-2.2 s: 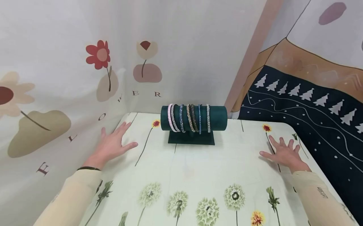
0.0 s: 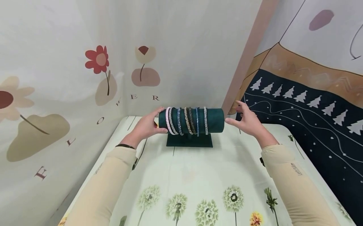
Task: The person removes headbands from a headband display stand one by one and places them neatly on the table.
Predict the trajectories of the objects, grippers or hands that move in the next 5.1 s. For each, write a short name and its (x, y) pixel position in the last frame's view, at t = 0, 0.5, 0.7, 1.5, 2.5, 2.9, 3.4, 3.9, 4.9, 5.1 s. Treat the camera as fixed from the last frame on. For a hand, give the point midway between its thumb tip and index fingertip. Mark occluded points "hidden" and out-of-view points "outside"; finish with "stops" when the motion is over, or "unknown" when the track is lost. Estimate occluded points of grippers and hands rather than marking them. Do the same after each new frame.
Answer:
silver rhinestone headband: (205, 121) (205, 121) (205, 121) (206, 121) (206, 120) (206, 120) (205, 120) (208, 120) (217, 119) (218, 119)
right hand: (227, 110) (221, 110) (216, 112) (200, 125) (199, 123) (199, 122) (199, 119) (201, 119) (210, 118) (211, 118)

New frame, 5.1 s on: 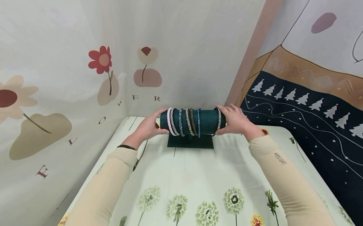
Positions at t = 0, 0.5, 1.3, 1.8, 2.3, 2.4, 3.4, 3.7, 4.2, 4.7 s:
silver rhinestone headband: (220, 120) (221, 120) (226, 121) (227, 120) (231, 126) (232, 127) (232, 138) (228, 140) (226, 142) (222, 143)
right hand: (212, 119) (213, 120) (217, 120) (218, 120) (224, 125) (226, 126) (227, 139) (223, 141) (222, 143) (219, 144)

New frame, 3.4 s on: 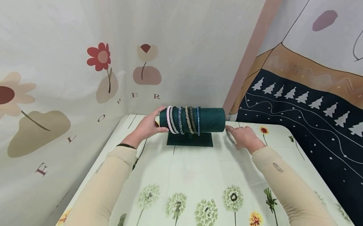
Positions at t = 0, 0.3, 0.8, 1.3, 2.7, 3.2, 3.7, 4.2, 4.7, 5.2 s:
silver rhinestone headband: (231, 137) (227, 138) (226, 140) (222, 141) (220, 141) (220, 141) (223, 141) stops
right hand: (227, 137) (222, 139) (222, 141) (219, 142) (216, 142) (217, 142) (222, 137) (236, 98) (193, 121) (194, 121)

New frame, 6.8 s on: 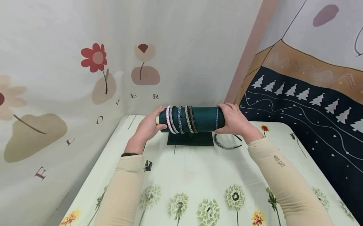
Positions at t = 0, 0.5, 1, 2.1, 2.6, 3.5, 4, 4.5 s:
thin blue beaded headband: (217, 118) (217, 119) (222, 119) (253, 136) (250, 140) (248, 141) stops
right hand: (212, 118) (211, 119) (217, 118) (251, 136) (248, 142) (244, 142) stops

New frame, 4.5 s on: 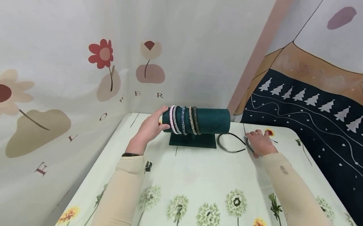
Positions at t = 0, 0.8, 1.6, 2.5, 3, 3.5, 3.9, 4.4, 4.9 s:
thin blue beaded headband: (250, 144) (246, 142) (245, 142) (248, 143) (261, 145) stops
right hand: (247, 146) (246, 146) (246, 145) (249, 146) (256, 134) (252, 96) (213, 104) (195, 115) (192, 117)

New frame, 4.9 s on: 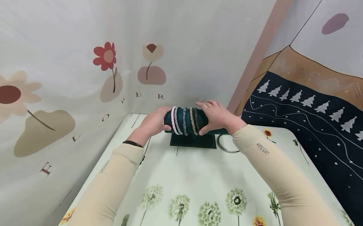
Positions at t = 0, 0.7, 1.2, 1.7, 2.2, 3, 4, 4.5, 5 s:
dark beaded headband: (196, 121) (197, 121) (197, 120) (200, 120) (208, 119) (212, 119) (213, 120) (213, 120) (218, 119)
right hand: (193, 118) (190, 121) (190, 120) (193, 119) (200, 118) (206, 119) (205, 121) (205, 120) (210, 119)

